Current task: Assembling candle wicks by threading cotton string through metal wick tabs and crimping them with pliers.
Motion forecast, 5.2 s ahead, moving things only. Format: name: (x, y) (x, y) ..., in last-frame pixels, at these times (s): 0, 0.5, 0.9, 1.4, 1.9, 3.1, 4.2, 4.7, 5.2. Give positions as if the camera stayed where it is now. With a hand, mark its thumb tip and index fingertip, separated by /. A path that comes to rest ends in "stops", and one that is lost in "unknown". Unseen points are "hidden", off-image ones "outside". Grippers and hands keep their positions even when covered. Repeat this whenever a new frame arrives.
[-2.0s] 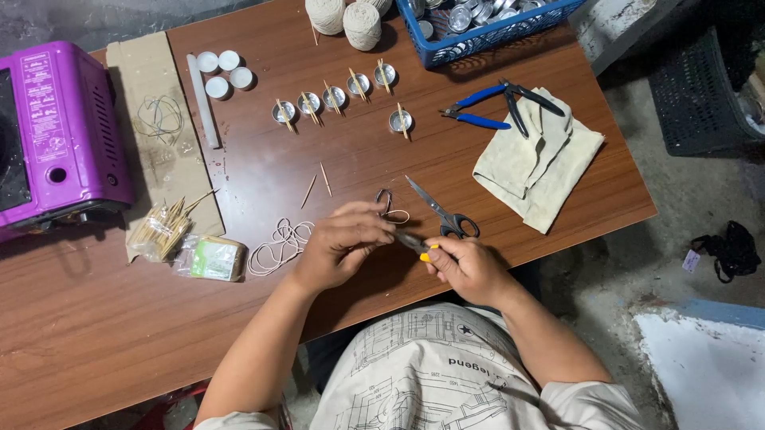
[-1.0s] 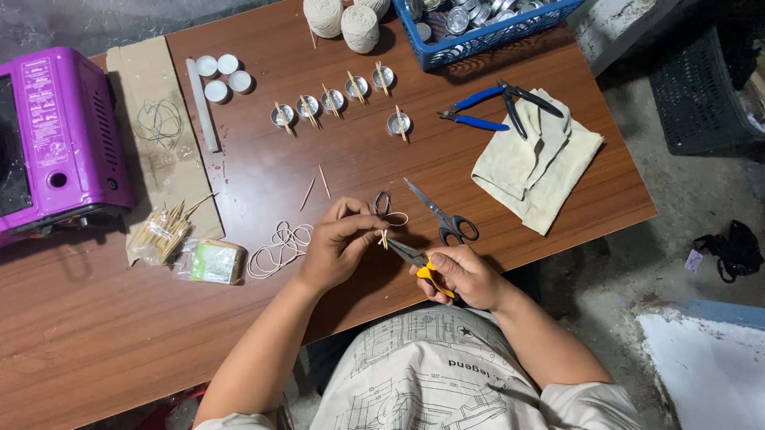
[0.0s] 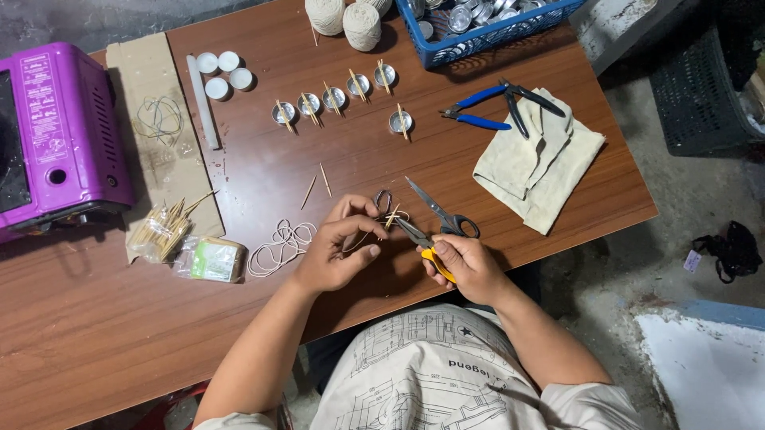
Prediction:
yellow-handled needle-nose pliers: (429, 251) (430, 253) (421, 262) (420, 251) (424, 239) (418, 243) (476, 198) stops
tied toothpick wick holder: (391, 219) (391, 222) (378, 238) (384, 226) (389, 215) (373, 219) (397, 227) stops
left hand: (382, 247)/(384, 238) (378, 224)/(385, 219) (374, 225)/(383, 216) (387, 240)/(396, 240) (408, 242)/(408, 234) (362, 208)/(363, 214) (409, 246)/(403, 237) (411, 246)/(405, 240) (403, 243)/(400, 241)
right hand: (430, 239)/(427, 275) (431, 242)/(427, 272) (423, 254)/(422, 278) (423, 247)/(418, 266) (423, 247)/(423, 231) (419, 253)/(419, 240) (418, 232)/(417, 219) (408, 234)/(400, 230) (411, 234)/(394, 232)

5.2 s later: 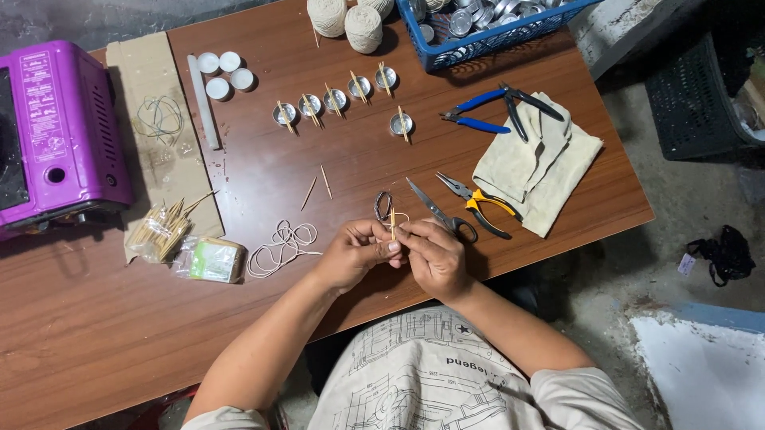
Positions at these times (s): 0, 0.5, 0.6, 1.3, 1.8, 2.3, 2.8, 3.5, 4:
tied toothpick wick holder: (393, 226) (400, 224) (401, 225) (402, 229) (385, 209) (381, 207) (381, 205) (374, 202) (373, 200)
aluminium tealight cup: hidden hidden hidden hidden hidden hidden hidden (398, 77) (375, 133)
left hand: (402, 244)/(399, 242) (412, 245)/(409, 237) (408, 245)/(406, 236) (410, 247)/(407, 241) (395, 227)/(392, 223) (387, 227)/(384, 225) (386, 225)/(383, 224) (387, 221)/(381, 216) (384, 217)/(380, 212)
right hand: (410, 235)/(394, 233) (409, 223)/(399, 234) (406, 225)/(403, 235) (401, 229)/(400, 234) (466, 89)/(467, 91) (430, 14)/(470, 5) (437, 25)/outside (385, 88)/(393, 62) (369, 145)/(366, 119)

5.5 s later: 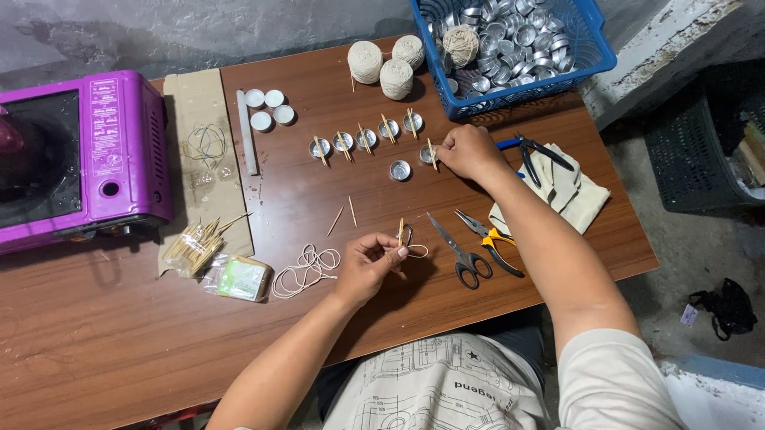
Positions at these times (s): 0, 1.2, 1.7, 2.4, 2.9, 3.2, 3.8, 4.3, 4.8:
tied toothpick wick holder: (400, 233) (398, 230) (389, 233) (436, 161) (403, 160) (409, 154) stops
left hand: (410, 250)/(405, 245) (407, 249)/(403, 244) (402, 246)/(397, 248) (400, 250)/(401, 244) (400, 253)/(402, 248) (401, 256)/(405, 250) (397, 256)/(402, 249) (394, 238)/(390, 235) (409, 242)/(405, 216)
right hand: (439, 149)/(444, 153) (407, 171)/(406, 153) (411, 259)/(403, 251) (440, 182)/(438, 185) (415, 173)/(411, 176) (419, 167)/(417, 171) (413, 174)/(413, 180) (460, 217)/(453, 210) (422, 222)/(417, 219)

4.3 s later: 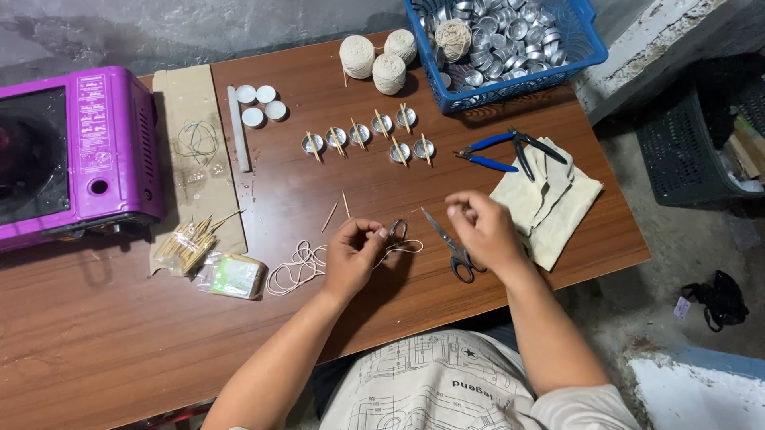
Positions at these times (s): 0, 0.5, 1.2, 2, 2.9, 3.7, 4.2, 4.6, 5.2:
pair of wooden toothpicks: (338, 211) (338, 211) (338, 211) (338, 211) (338, 211) (342, 210) (348, 214) (355, 207) (354, 207)
length of white cotton string: (300, 268) (300, 268) (300, 268) (300, 268) (300, 268) (300, 268) (345, 280) stops
small coil of thin wire: (397, 231) (399, 230) (408, 234) (395, 242) (396, 254) stops
left hand: (385, 232)/(381, 230) (400, 236)/(395, 210) (402, 238)/(400, 246) (405, 240)/(402, 245) (334, 204)/(327, 201) (326, 223)/(324, 225) (335, 226)/(328, 223) (345, 222)/(341, 217) (353, 220)/(357, 214)
right hand: (451, 210)/(444, 203) (412, 215)/(408, 213) (415, 221)/(408, 228) (440, 247)/(436, 246) (442, 241)/(439, 241) (410, 261)/(411, 257) (408, 304)/(415, 305) (410, 308)/(415, 309) (410, 301)/(414, 302)

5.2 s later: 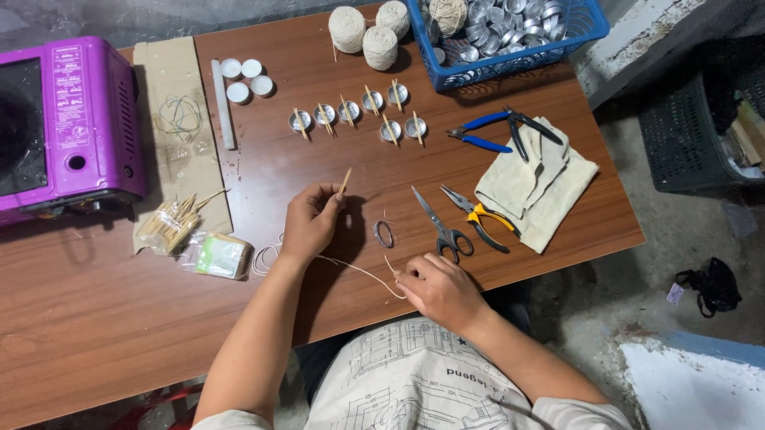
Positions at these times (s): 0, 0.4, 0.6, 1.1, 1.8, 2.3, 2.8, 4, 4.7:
pair of wooden toothpicks: (343, 185) (341, 185) (337, 184) (365, 217) (372, 229) (375, 224) (380, 225) (385, 230) (386, 230)
length of white cotton string: (332, 259) (332, 261) (333, 263) (281, 256) (286, 246) (293, 242) stops
left hand: (342, 199)/(346, 193) (342, 194)/(348, 195) (340, 192)/(345, 191) (366, 225)/(368, 216) (372, 235)/(377, 227) (372, 229)/(378, 223) (376, 234)/(376, 224) (379, 236)/(377, 227) (381, 237)/(379, 229)
right hand: (399, 281)/(403, 282) (399, 282)/(400, 287) (397, 280)/(397, 279) (395, 240)/(385, 221) (390, 241)/(380, 221) (397, 234)/(386, 223) (403, 226)/(399, 227) (393, 232)/(386, 222) (392, 235)/(385, 218)

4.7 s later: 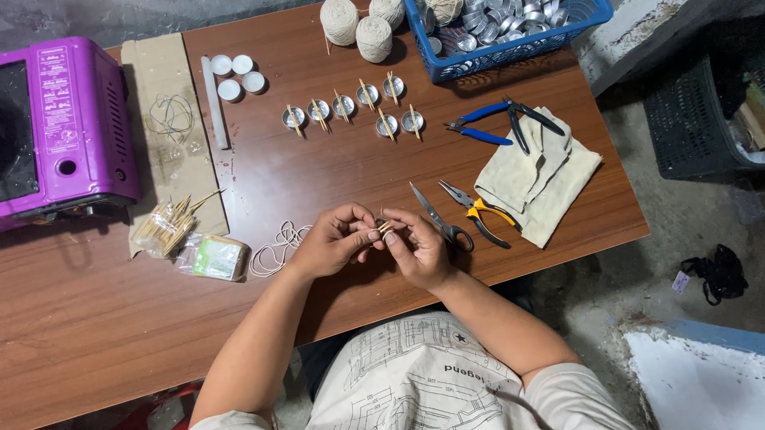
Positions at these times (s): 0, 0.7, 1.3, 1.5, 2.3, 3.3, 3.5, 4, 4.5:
left hand: (379, 233)/(377, 226) (384, 236)/(382, 228) (371, 228)/(375, 234) (369, 225)/(373, 234) (373, 229)/(377, 235) (385, 231)/(388, 237) (382, 227)/(385, 234) (384, 231)/(381, 244) (384, 231)/(380, 248)
right hand: (390, 232)/(383, 214) (388, 226)/(384, 227) (388, 223)/(384, 223) (395, 224)/(390, 220) (417, 228)/(406, 230) (387, 225)/(386, 227) (385, 228)/(382, 226) (393, 227)/(397, 204) (392, 225)/(387, 225)

